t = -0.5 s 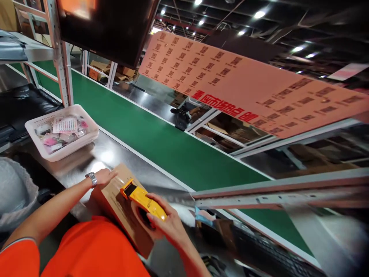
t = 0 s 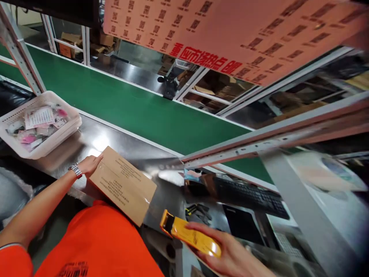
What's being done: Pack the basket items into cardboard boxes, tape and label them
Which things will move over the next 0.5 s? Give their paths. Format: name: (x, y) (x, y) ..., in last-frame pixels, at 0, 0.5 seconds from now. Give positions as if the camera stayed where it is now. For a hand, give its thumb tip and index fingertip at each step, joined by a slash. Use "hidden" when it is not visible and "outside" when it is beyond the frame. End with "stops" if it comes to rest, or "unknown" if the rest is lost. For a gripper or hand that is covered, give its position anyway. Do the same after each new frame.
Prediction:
brown cardboard box: (122, 185) (116, 174)
yellow tape dispenser with tape roll: (189, 239) (165, 207)
right hand: (195, 250)/(181, 228) (158, 210)/(152, 197)

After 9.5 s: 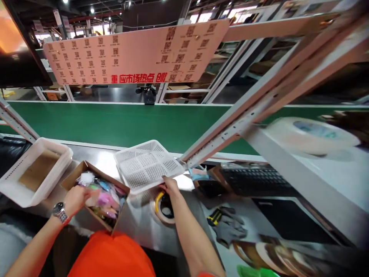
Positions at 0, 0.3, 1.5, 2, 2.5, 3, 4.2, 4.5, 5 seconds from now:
white paper label: (92, 197) (98, 182) (142, 175) stops
left hand: (88, 195)/(89, 200) (95, 186)/(102, 184) (71, 188)/(76, 175) unknown
right hand: (161, 172)/(166, 174) (166, 177)/(172, 172) (121, 188)/(121, 179) (112, 183)/(118, 181) (113, 183)/(116, 180) (114, 190)/(114, 188) (106, 193)/(107, 184) (107, 191)/(124, 173) (110, 194)/(124, 182)

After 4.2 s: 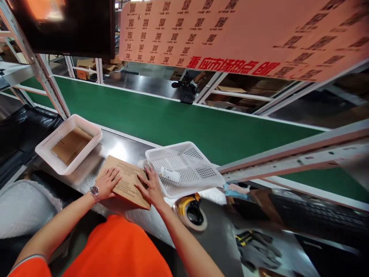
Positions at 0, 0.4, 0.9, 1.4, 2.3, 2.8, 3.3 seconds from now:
brown cardboard box: (126, 184) (126, 183) (125, 186) (126, 190) (126, 189) (121, 192) (121, 195)
yellow tape dispenser with tape roll: (191, 213) (191, 213) (191, 213) (191, 213) (198, 214) (139, 189) (138, 192)
left hand: (115, 196)/(121, 176) (114, 196)/(121, 176) (111, 195)/(121, 178) (108, 194)/(119, 179) (114, 190)/(126, 183) (115, 189)/(125, 182) (118, 168)/(122, 174)
right hand: (136, 183)/(137, 175) (137, 182)/(155, 169) (140, 186)/(154, 177) unknown

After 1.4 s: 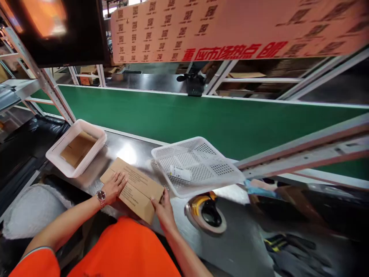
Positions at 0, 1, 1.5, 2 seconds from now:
yellow tape dispenser with tape roll: (206, 213) (211, 214) (144, 190) (145, 194)
left hand: (115, 196)/(126, 180) (122, 192)/(133, 184) (122, 190)/(132, 184) (123, 170)/(127, 175)

